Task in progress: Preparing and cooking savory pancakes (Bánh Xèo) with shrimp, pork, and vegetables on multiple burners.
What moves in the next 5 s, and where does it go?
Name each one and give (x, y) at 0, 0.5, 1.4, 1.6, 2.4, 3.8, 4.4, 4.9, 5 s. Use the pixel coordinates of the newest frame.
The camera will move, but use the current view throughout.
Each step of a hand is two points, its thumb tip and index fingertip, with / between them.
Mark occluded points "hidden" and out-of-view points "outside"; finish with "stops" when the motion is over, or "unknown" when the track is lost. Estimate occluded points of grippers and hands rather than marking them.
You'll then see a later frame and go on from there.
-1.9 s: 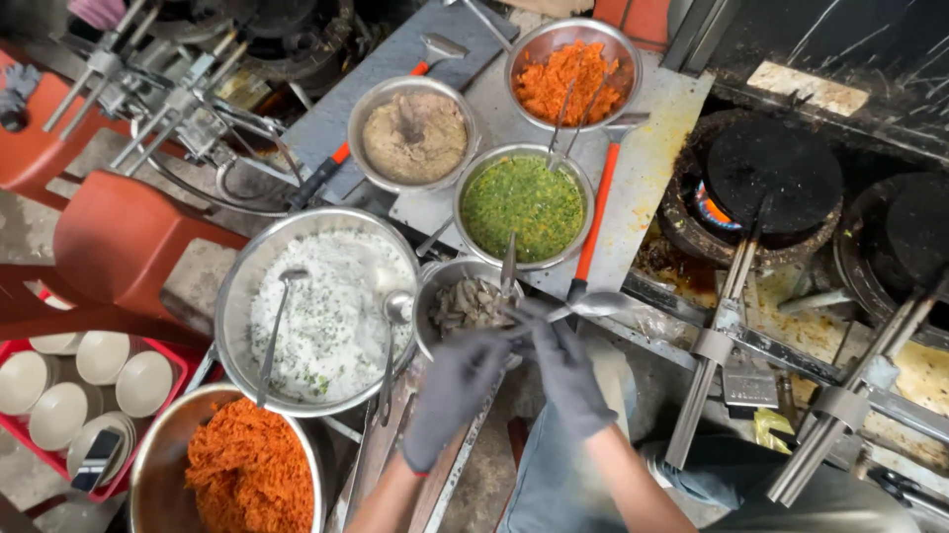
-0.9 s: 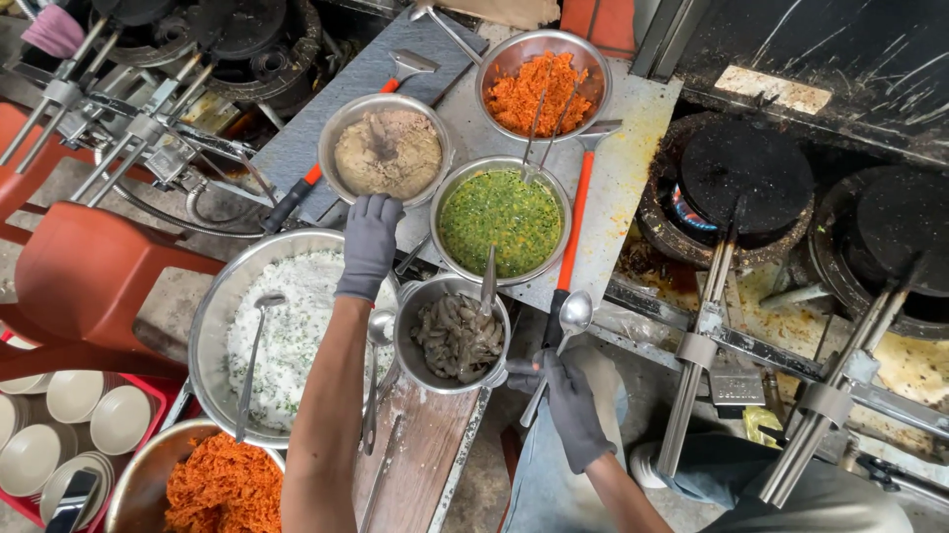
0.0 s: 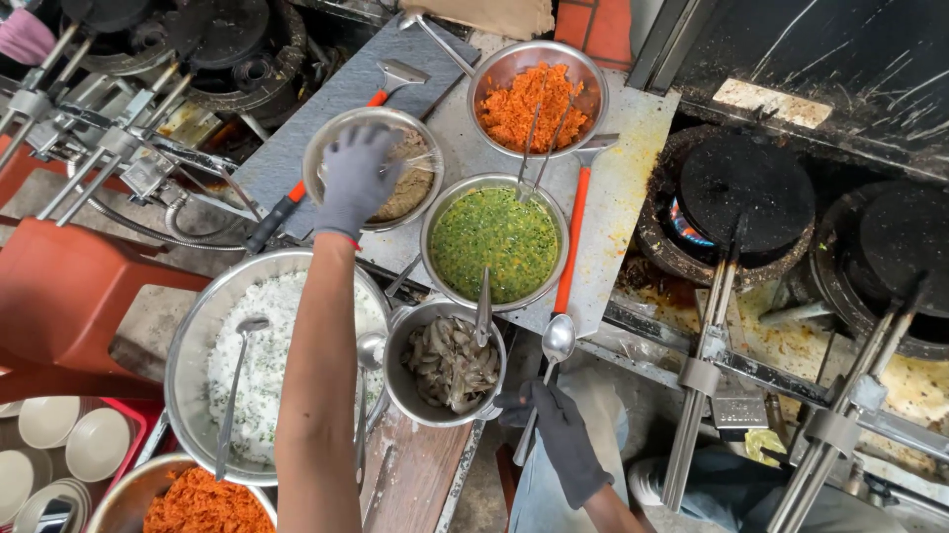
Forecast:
metal spoon: (549, 370) (539, 369) (517, 375) (516, 373) (468, 272) (399, 194) (370, 203) stops
clear plastic wrap: (403, 160) (377, 164) (374, 162) (374, 158) (384, 152) stops
left hand: (373, 150)/(367, 124) (434, 139)/(435, 140) (359, 208)/(337, 204) (343, 195)/(336, 194) (451, 378)/(426, 307) (403, 196)/(402, 193) (338, 207)/(361, 209) (329, 257)/(290, 248) (423, 351)/(405, 338)
right hand: (538, 383)/(520, 394) (533, 382)/(516, 393) (514, 402)/(500, 404) (511, 398)/(496, 403) (464, 283)/(437, 303) (453, 232)/(435, 192) (452, 234)/(434, 189) (627, 355)/(625, 332) (717, 391)/(715, 379)

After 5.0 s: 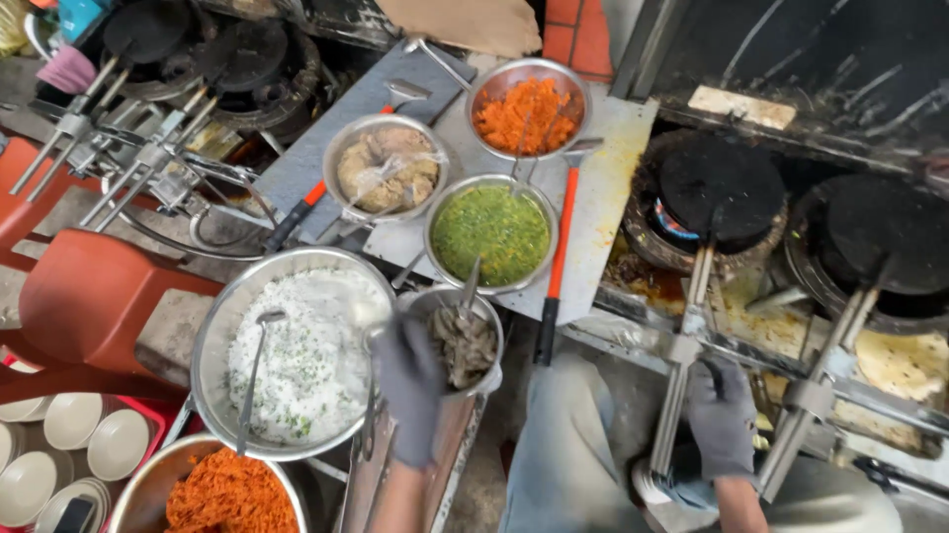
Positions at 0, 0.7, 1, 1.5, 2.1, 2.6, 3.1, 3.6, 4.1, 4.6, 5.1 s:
left hand: (424, 331)/(408, 321) (687, 421)/(680, 399) (683, 418)/(682, 411) (683, 433)/(677, 405) (693, 454)/(666, 410) (692, 416)/(675, 415) (699, 410)/(676, 399) (694, 408)/(684, 401) (696, 414)/(677, 406) stops
right hand: (696, 371)/(694, 361) (678, 320)/(677, 351) (678, 318)/(668, 341) (675, 322)/(683, 347) (687, 320)/(692, 338) (675, 340)/(667, 330) (682, 312)/(672, 333) (661, 328)/(663, 330) (676, 317)/(671, 326) (660, 345)/(657, 330) (687, 317)/(674, 338)

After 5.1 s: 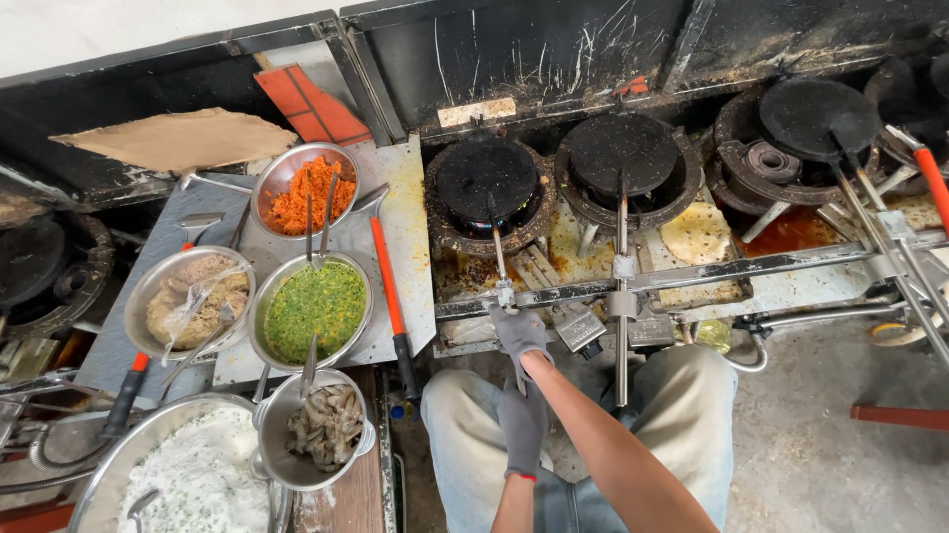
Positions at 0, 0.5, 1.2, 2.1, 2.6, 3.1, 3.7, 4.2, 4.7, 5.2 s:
orange-handled metal spatula: (387, 280) (387, 280) (387, 280) (431, 329) (494, 315) (451, 271) (458, 254) (466, 250) (430, 272) (462, 251)
black round pan lid with long handle: (486, 182) (486, 182) (481, 183) (486, 151) hidden hidden hidden hidden hidden hidden
yellow pancake: hidden hidden hidden (484, 177) (484, 177) (484, 163) (474, 164) (477, 160) (411, 159) (486, 171)
left hand: (531, 380)/(525, 380) (538, 388)/(531, 395) (515, 439)/(499, 414) (435, 426)/(428, 403) (480, 398)/(473, 369) (442, 335)/(431, 314) (446, 297)/(438, 283) (454, 290)/(453, 276) (440, 343)/(455, 336) (463, 329)/(446, 305)
right hand: (492, 307)/(498, 327) (503, 357)/(511, 367) (490, 325)/(509, 326) (510, 336)/(529, 344) (477, 86)/(492, 117) (468, 86)/(474, 100) (435, 73)/(435, 85) (436, 50)/(439, 73) (453, 5)/(455, 25) outside/(444, 17)

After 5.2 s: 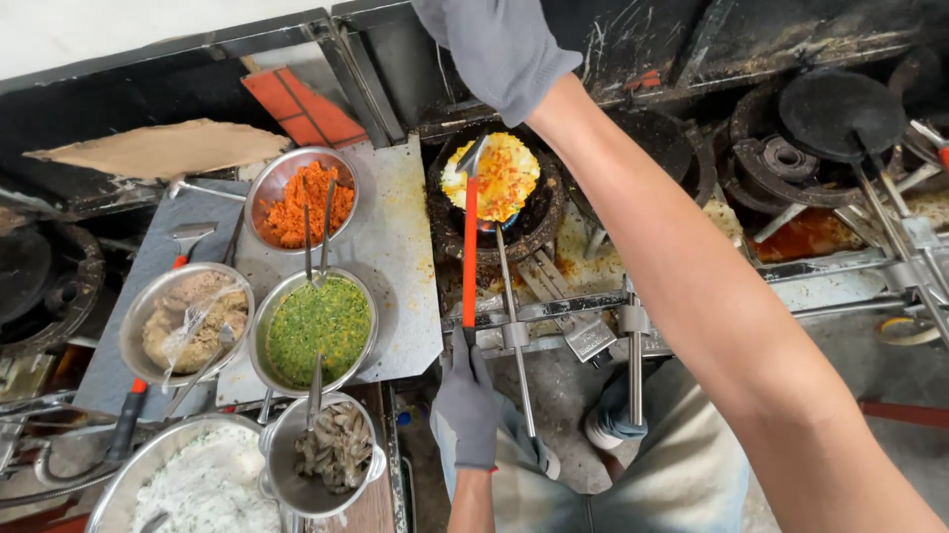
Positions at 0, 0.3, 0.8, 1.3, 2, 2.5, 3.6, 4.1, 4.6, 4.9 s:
metal spoon: (203, 370) (203, 370) (203, 370) (215, 368) (344, 243) hidden (226, 354) hidden hidden hidden
orange-handled metal spatula: (470, 259) (469, 242) (390, 307) (397, 293) stops
black round pan lid with long handle: hidden hidden hidden (447, 205) hidden hidden (438, 217) (509, 213) hidden hidden
left hand: (475, 345)/(456, 320) (469, 326)/(452, 306) (403, 392)/(386, 373) (167, 391)/(182, 381) (309, 277)/(324, 267) (473, 188)/(464, 175) (239, 357)/(239, 354) outside unknown
right hand: outside/(445, 19) (461, 3)/(469, 43) (478, 89)/(489, 113) (517, 300)/(540, 301) (490, 37)/(489, 63) (443, 28)/(455, 48) (510, 396)/(524, 390) (535, 431)/(551, 425) (546, 252)/(559, 261) (545, 148)/(557, 165)

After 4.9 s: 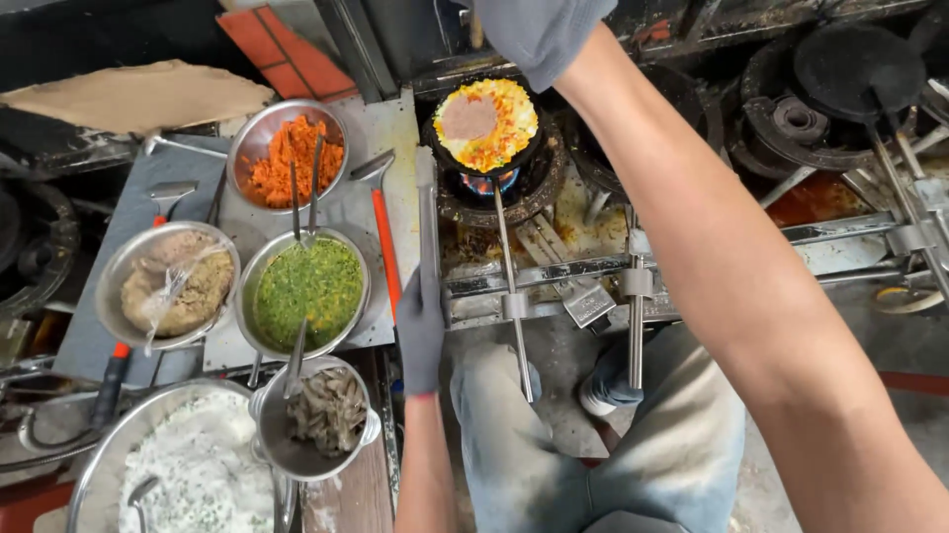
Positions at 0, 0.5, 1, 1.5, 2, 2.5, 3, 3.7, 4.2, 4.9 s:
orange-handled metal spatula: (385, 255) (385, 255) (385, 255) (385, 255) (385, 255) (385, 255) (385, 255) (452, 262) (453, 230) (460, 211)
black round pan lid with long handle: hidden hidden (481, 147) hidden hidden hidden (448, 197) hidden hidden hidden
yellow pancake: (485, 124) (485, 124) (410, 252) outside outside outside hidden hidden hidden hidden
long metal tongs: (429, 230) (444, 197) (412, 307) outside outside outside outside stops
left hand: (433, 283)/(439, 267) (444, 227)/(452, 229) (409, 378)/(395, 358) outside outside outside outside (463, 362)/(441, 342) (454, 341)/(428, 313) (455, 300)/(437, 277)
right hand: (554, 115)/(565, 136) outside (519, 258)/(547, 263) (498, 429)/(504, 419) outside outside (494, 440)/(498, 431) (574, 46)/(588, 93) outside outside

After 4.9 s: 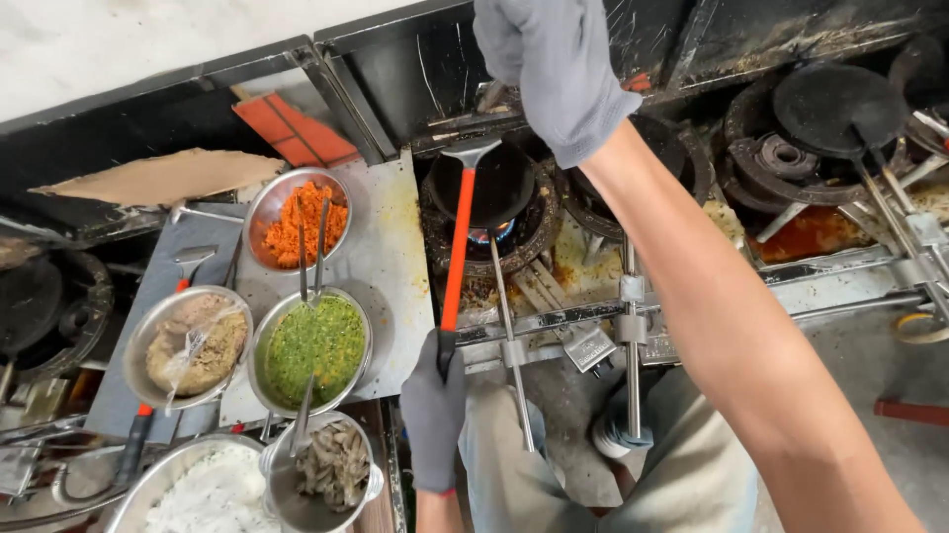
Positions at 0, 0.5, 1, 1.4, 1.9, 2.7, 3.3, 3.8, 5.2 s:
orange-handled metal spatula: (457, 259) (449, 279) (455, 229) (424, 271) (492, 244) (463, 316) (396, 374) (395, 392) (395, 392)
left hand: (456, 345)/(439, 323) (438, 362)/(452, 366) (443, 267)/(441, 256) (406, 334)/(403, 313) (464, 284)/(462, 265) (448, 421)/(456, 396) (423, 474)/(402, 453) outside outside
right hand: outside/(538, 64) (499, 5)/(517, 64) (470, 17)/(488, 76) (481, 9)/(497, 67) (475, 41)/(509, 100) (497, 100)/(525, 152) (496, 396)/(532, 407) (526, 458)/(527, 451) (517, 459)/(521, 447)

